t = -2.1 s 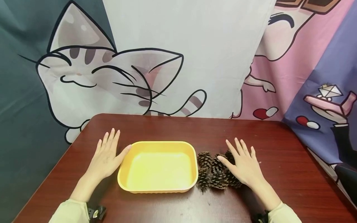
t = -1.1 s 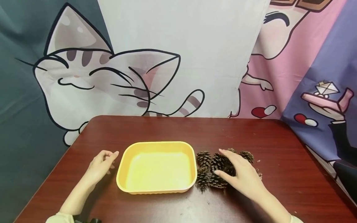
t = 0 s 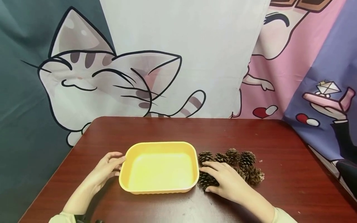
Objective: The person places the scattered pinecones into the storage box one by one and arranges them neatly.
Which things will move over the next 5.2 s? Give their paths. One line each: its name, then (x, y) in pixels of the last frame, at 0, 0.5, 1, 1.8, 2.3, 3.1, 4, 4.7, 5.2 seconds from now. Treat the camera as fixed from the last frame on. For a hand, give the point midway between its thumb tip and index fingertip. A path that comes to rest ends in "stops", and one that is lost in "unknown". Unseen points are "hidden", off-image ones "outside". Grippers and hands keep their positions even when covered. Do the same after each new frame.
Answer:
brown pinecone: (206, 180) (206, 182) (208, 179) (212, 171) (204, 164) (152, 161) (139, 178) (134, 176) (134, 176)
right hand: (202, 181) (202, 181) (205, 180) (209, 173) (199, 165) (148, 163) (134, 179) (132, 176) (134, 167)

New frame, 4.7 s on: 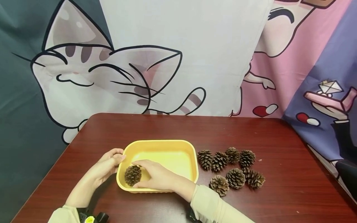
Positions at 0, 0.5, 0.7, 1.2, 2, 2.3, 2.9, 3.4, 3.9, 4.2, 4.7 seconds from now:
right hand: (131, 175) (133, 166) (140, 167) (174, 166) (214, 178) (215, 184) (215, 188) (215, 189) (215, 186) (216, 185) (211, 184)

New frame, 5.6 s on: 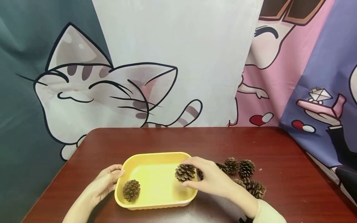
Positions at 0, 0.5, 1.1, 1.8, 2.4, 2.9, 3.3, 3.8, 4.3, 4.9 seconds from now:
brown pinecone: (185, 173) (159, 164) (147, 170) (142, 174) stops
right hand: (181, 175) (155, 167) (142, 172) (140, 174) (140, 174) (160, 163) (185, 161) (201, 167) (203, 172) (202, 170)

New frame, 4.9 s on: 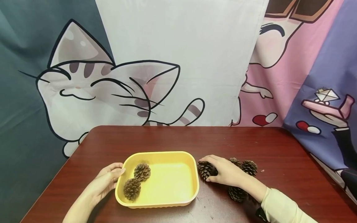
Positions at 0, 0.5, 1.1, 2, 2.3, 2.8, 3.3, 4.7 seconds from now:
brown pinecone: (207, 170) (208, 165) (208, 157) (177, 169) (168, 179) (152, 189) stops
right hand: (203, 170) (205, 166) (205, 158) (174, 171) (164, 181) (149, 190) (147, 189) (173, 175)

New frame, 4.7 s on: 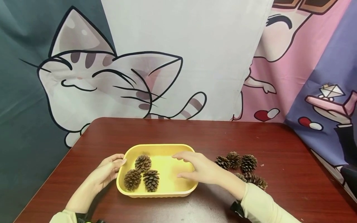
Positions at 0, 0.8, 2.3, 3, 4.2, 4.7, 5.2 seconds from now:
brown pinecone: (239, 178) (239, 178) (238, 185) (237, 185) (195, 167) (174, 163) (162, 158)
right hand: (174, 168) (217, 176) (234, 187) (233, 187) (194, 168) (172, 164) (159, 159)

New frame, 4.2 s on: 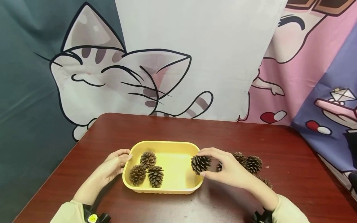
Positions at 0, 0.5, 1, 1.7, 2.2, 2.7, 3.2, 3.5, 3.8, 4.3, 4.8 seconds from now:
brown pinecone: (201, 164) (180, 160) (167, 155) (163, 157) (162, 160) stops
right hand: (199, 166) (177, 161) (164, 156) (159, 157) (157, 160) (157, 157) (158, 153) (163, 151) (178, 151) (209, 156) (222, 166)

